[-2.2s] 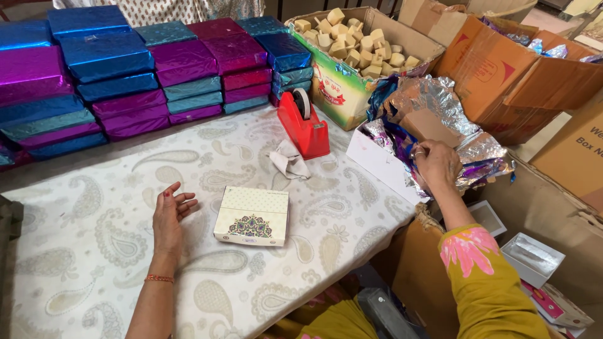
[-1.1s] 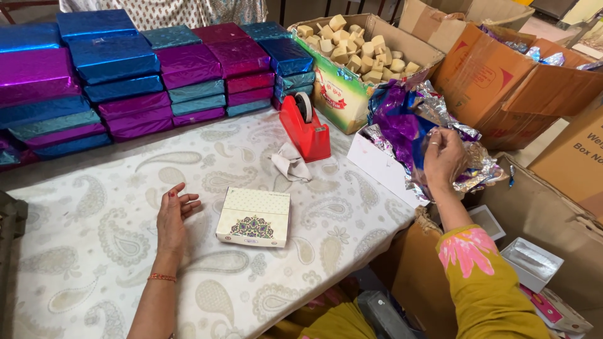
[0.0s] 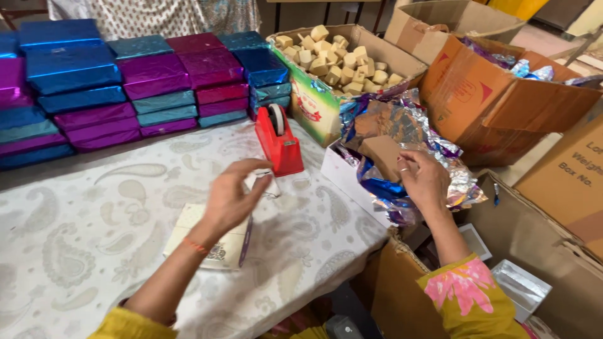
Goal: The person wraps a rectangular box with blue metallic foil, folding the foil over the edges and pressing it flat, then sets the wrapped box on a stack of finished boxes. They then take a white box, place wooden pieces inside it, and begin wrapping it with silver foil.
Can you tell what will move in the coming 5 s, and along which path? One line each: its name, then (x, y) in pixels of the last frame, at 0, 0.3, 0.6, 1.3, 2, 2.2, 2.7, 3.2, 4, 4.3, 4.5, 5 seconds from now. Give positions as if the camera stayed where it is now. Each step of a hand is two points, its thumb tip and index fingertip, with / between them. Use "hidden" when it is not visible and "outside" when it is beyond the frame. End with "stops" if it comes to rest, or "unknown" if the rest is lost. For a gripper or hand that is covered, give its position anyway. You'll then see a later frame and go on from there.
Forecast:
blue and silver foil sheet: (384, 189) (384, 189) (384, 189) (387, 192) (370, 163) (351, 136) (312, 145) (172, 156) (133, 200) (145, 211) (150, 226) (133, 221)
cream patterned box lid: (207, 237) (207, 237) (207, 237) (207, 237) (207, 237) (207, 237) (207, 237) (207, 237) (207, 237) (204, 243) (212, 221) (227, 178)
small brown cardboard box: (384, 153) (389, 153) (387, 153) (388, 154) (414, 144) (424, 139) (398, 154) (402, 157) (375, 184) (375, 184) hidden hidden
left hand: (269, 178)/(268, 166) (355, 188)/(354, 177) (374, 176)/(377, 170) (369, 191)/(372, 185) (319, 161)/(318, 157) (289, 154)/(291, 152) (243, 162)/(247, 161) (66, 188)/(70, 186) (52, 263)/(50, 257) (60, 257)/(61, 256) (70, 262)/(69, 250) (105, 276)/(112, 274)
right hand: (401, 162)/(404, 154) (395, 166)/(408, 149) (386, 171)/(404, 151) (388, 175)/(404, 151) (412, 161)/(428, 150) (416, 155)/(433, 146) (396, 167)/(416, 150) (397, 170)/(415, 158) (266, 213)/(269, 190) (188, 291)/(177, 249) (208, 260)/(194, 225) (220, 212)/(202, 184)

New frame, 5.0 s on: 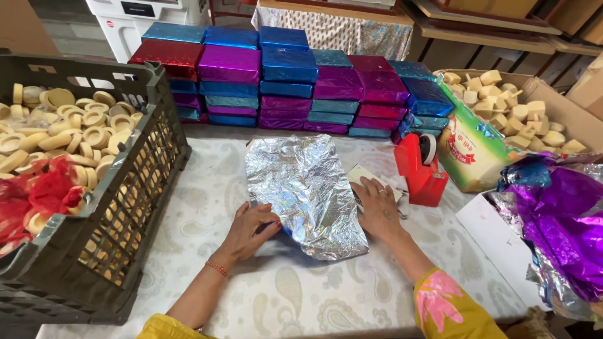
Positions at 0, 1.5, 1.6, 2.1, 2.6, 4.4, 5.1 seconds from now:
blue and silver foil sheet: (303, 193) (303, 210) (298, 214) stops
cream patterned box lid: (369, 185) (381, 168) (354, 184) (313, 207) (316, 208) hidden hidden
left hand: (275, 227)/(276, 227) (313, 221)/(310, 198) (300, 207)/(303, 188) (280, 181)/(287, 177) (285, 183)/(291, 179) unknown
right hand: (358, 212)/(354, 183) (368, 190)/(395, 164) (345, 211)/(366, 178) (326, 235)/(324, 203) (351, 203)/(353, 189) (495, 111)/(488, 96) (488, 117)/(485, 102)

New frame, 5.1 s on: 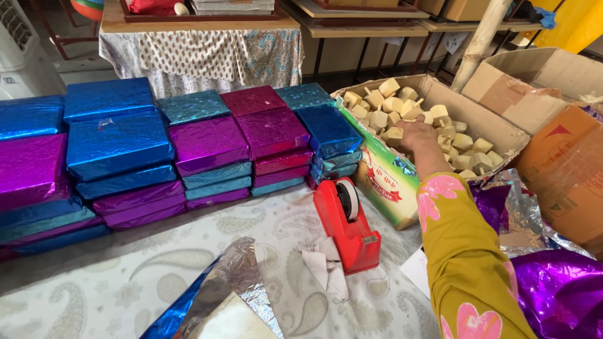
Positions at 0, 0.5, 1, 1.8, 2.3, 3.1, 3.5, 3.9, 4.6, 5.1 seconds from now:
cream patterned box lid: hidden hidden (242, 317) outside outside outside outside outside outside outside
wooden spinning top: hidden hidden (407, 106) outside outside outside stops
wooden spinning top: hidden hidden (427, 84) (289, 321) (277, 307) stops
right hand: (403, 142)/(395, 124) (406, 137)/(399, 123) (414, 118)/(412, 95) (316, 338)/(292, 327) (304, 335)/(286, 306) outside outside outside outside outside

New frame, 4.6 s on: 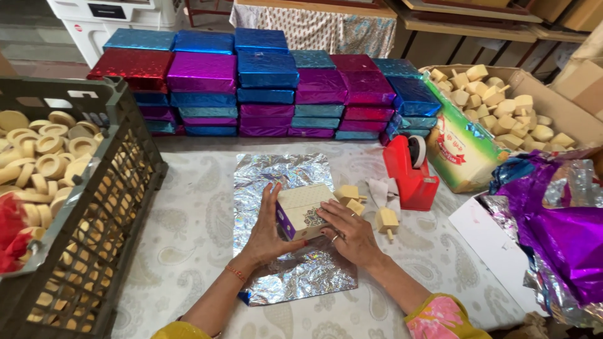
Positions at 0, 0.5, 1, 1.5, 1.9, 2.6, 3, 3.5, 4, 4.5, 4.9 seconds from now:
cream patterned box lid: (307, 210) (305, 209) (310, 216) (315, 217) (319, 218) (329, 209) (357, 191) (376, 176) (393, 175) (381, 176) (396, 162)
white box base: hidden hidden hidden (319, 239) (321, 241) (326, 236) (330, 229) (327, 228) (319, 219) stops
left hand: (305, 247)/(278, 183) (301, 243)/(273, 182) (291, 232)/(267, 178) (295, 237)/(274, 181) (302, 245)/(281, 183) (308, 259)/(293, 189) (310, 252)/(303, 197) (309, 253)/(304, 218) (305, 240)/(297, 225) (303, 233)/(300, 217) (303, 231)/(300, 216)
right hand: (322, 231)/(319, 212) (322, 229)/(323, 209) (332, 230)/(330, 194) (338, 231)/(332, 197) (342, 230)/(335, 206) (358, 211)/(346, 200) (390, 192)/(375, 182) (408, 182)/(400, 180) (439, 180)/(421, 176) (418, 176)/(402, 175) (422, 174)/(419, 175)

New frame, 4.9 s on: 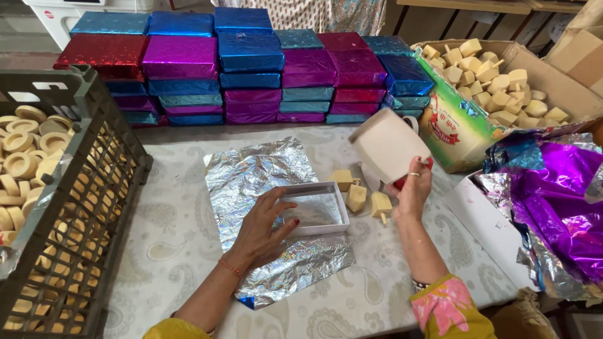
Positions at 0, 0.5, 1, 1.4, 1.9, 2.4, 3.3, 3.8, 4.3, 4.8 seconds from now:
cream patterned box lid: (390, 146) (367, 157) stops
white box base: (314, 209) (313, 208) (312, 209) (312, 210) (311, 215) (312, 215) (314, 218) (316, 214) (315, 220) (315, 226)
wooden spinning top: (356, 197) (356, 197) (355, 197) (348, 186) (325, 220) stops
wooden spinning top: (381, 204) (381, 204) (381, 204) (381, 204) (381, 204) (374, 200) (298, 216) stops
left hand: (296, 222)/(293, 206) (296, 221)/(293, 205) (293, 221)/(292, 201) (292, 220)/(286, 194) (291, 221)/(283, 208) (291, 219)/(283, 205) (291, 220)/(282, 199) (289, 223)/(284, 203) (288, 222)/(284, 212) (299, 229)/(303, 220)
right hand: (417, 158)/(414, 159) (365, 178)/(370, 176) (353, 207)/(353, 182) (344, 198)/(352, 175) (335, 203)/(337, 190) (366, 210)/(376, 191) (324, 212)/(320, 193) (352, 198)/(338, 174) (324, 212)/(329, 203) (325, 223)/(318, 211)

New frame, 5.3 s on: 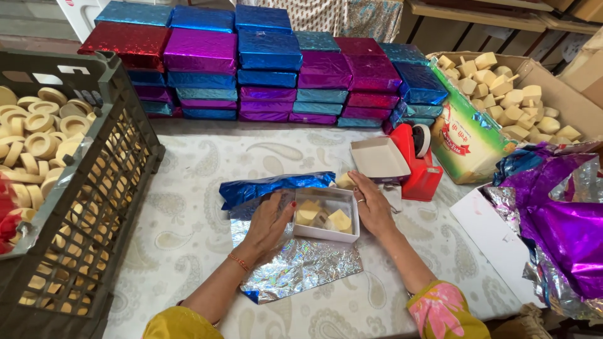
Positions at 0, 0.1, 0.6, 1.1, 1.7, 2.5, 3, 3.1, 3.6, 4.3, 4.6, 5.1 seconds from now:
wooden spinning top: (345, 181) (343, 180) (345, 181) (342, 182) (332, 196) hidden hidden hidden (330, 202) (330, 203) (331, 203) (338, 204)
left hand: (292, 204)/(287, 192) (292, 205)/(287, 200) (296, 218)/(289, 218) (296, 216)/(290, 215) (296, 210)/(278, 170) outside outside (330, 333)/(339, 315) (286, 311)/(293, 299) outside (371, 277)/(375, 261) (303, 214)/(301, 193)
right hand: (356, 192)/(351, 173) (359, 196)/(350, 174) (361, 200)/(348, 183) (361, 204)/(349, 181) (339, 208)/(339, 194) (339, 206)/(340, 195) (340, 205)/(341, 193) (339, 204)/(341, 194) (337, 204)/(339, 195) (338, 204)/(340, 195) (339, 205)/(340, 195) (351, 198)/(353, 188)

